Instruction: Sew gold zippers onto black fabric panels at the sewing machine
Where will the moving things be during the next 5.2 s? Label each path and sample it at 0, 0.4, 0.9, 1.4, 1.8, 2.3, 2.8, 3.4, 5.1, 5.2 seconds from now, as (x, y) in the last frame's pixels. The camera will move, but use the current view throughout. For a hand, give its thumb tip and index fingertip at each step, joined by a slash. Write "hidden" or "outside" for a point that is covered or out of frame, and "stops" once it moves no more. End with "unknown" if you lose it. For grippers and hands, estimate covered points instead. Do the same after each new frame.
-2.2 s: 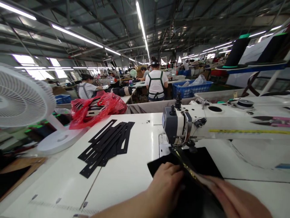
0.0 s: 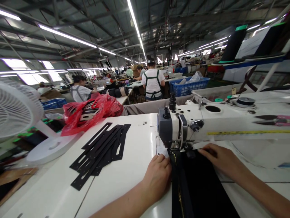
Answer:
black fabric panel with gold zipper: (197, 187) (193, 188) (194, 194) (194, 193) (196, 190) (196, 188) (198, 183) (200, 190) (202, 187) (201, 186)
left hand: (169, 173)/(171, 173) (168, 168)/(171, 167) (173, 169)/(176, 166) (173, 167)/(176, 166) (171, 169)/(175, 164) (169, 178)/(176, 164) (176, 187)/(180, 178) (182, 198)/(186, 196) (180, 185)/(179, 169) (179, 186)/(179, 169)
right hand: (203, 147)/(204, 152) (194, 159)/(190, 157) (185, 168)/(176, 158) (185, 168)/(176, 158) (184, 167)/(175, 161) (187, 192)/(180, 180) (194, 205)/(189, 197) (207, 187)/(202, 178) unknown

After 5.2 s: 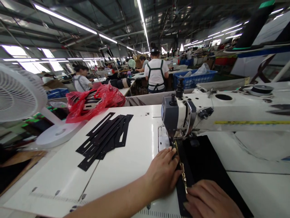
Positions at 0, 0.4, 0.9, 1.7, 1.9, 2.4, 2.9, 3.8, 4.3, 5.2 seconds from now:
black fabric panel with gold zipper: (202, 173) (199, 173) (203, 173) (197, 167) (196, 163) (191, 154) (187, 149) (188, 149) (189, 152) (196, 148)
left hand: (180, 172)/(181, 157) (177, 171)/(179, 158) (179, 174)/(179, 162) (177, 168)/(178, 157) (176, 164)/(178, 155) (174, 155)/(175, 152) (173, 150)/(173, 147) (176, 156)/(177, 154) (175, 156)/(179, 153) (174, 159)/(177, 157)

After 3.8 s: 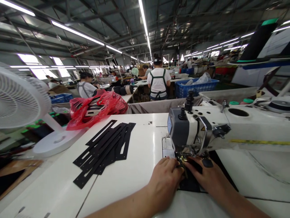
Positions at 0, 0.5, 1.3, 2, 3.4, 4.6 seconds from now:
black fabric panel with gold zipper: (197, 167) (199, 171) (206, 167) (202, 162) (196, 159) (197, 159)
left hand: (183, 175)/(185, 172) (183, 175)/(187, 171) (182, 179)/(185, 177) (180, 173)/(183, 169) (180, 165)/(180, 166) (180, 163)/(178, 166)
right hand: (189, 159)/(188, 158) (190, 153)/(193, 159) (195, 186)/(184, 175) (194, 174)/(184, 164) (197, 165)/(184, 162) (196, 163)/(183, 160)

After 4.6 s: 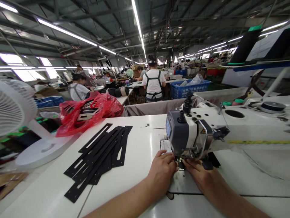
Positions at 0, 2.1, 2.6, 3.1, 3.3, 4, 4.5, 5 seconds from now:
black fabric panel with gold zipper: (196, 160) (215, 181) (217, 182) (221, 192) (217, 191) (222, 194) (218, 186) (220, 183)
left hand: (180, 165)/(178, 168) outside/(230, 209) outside/(236, 205) (177, 173)/(179, 168) (176, 171)/(180, 167) (179, 171)/(180, 168) (180, 167)/(179, 166) (177, 164)/(179, 165)

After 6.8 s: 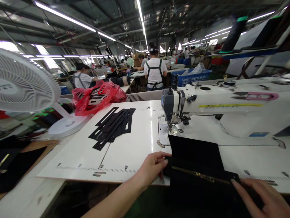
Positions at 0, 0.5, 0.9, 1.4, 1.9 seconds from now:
black fabric panel with gold zipper: (199, 176) (186, 177) (178, 175) (169, 173) (169, 175)
left hand: (173, 160)/(173, 157) (161, 166)/(157, 159) unknown

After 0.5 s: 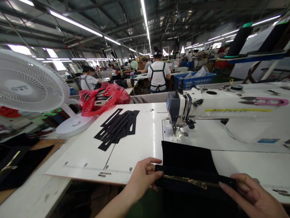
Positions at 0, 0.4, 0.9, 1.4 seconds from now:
black fabric panel with gold zipper: (193, 182) (184, 179) (175, 177) (174, 178)

